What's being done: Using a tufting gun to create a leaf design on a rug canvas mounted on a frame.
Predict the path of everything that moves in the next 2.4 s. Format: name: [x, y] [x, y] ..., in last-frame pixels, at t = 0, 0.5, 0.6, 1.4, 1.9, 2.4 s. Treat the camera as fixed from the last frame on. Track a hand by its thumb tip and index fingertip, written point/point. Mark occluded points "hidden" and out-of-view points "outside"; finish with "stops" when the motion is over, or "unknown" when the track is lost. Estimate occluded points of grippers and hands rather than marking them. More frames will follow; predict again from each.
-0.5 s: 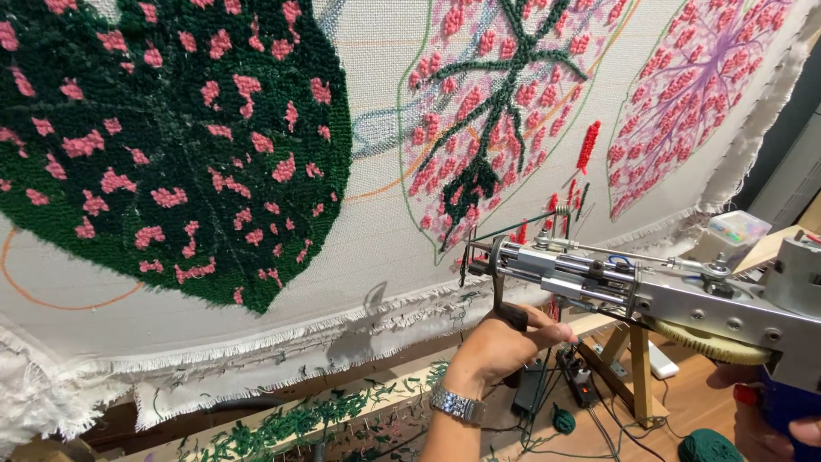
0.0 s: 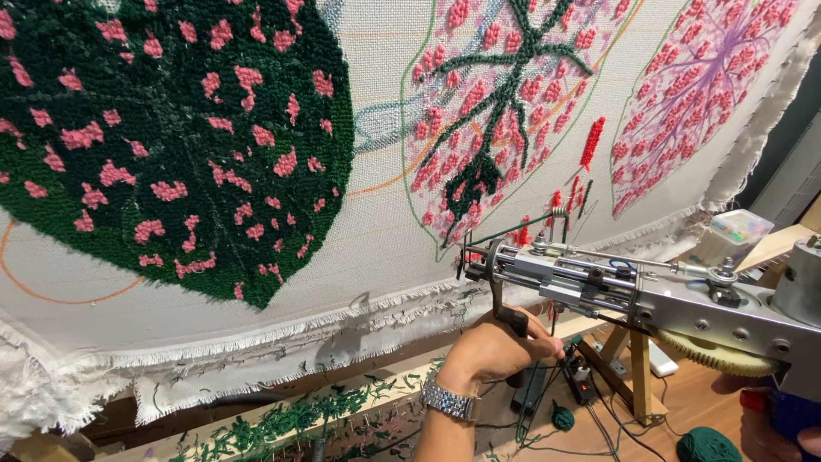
silver and blue tufting gun: [699, 312] [702, 288] [693, 286] [670, 284] [615, 287] [604, 298]
left hand: [557, 351]/[556, 350] [557, 303]/[547, 301] [552, 300]/[539, 300] [518, 287]/[506, 301] [478, 275]/[464, 288] [466, 265]/[465, 276]

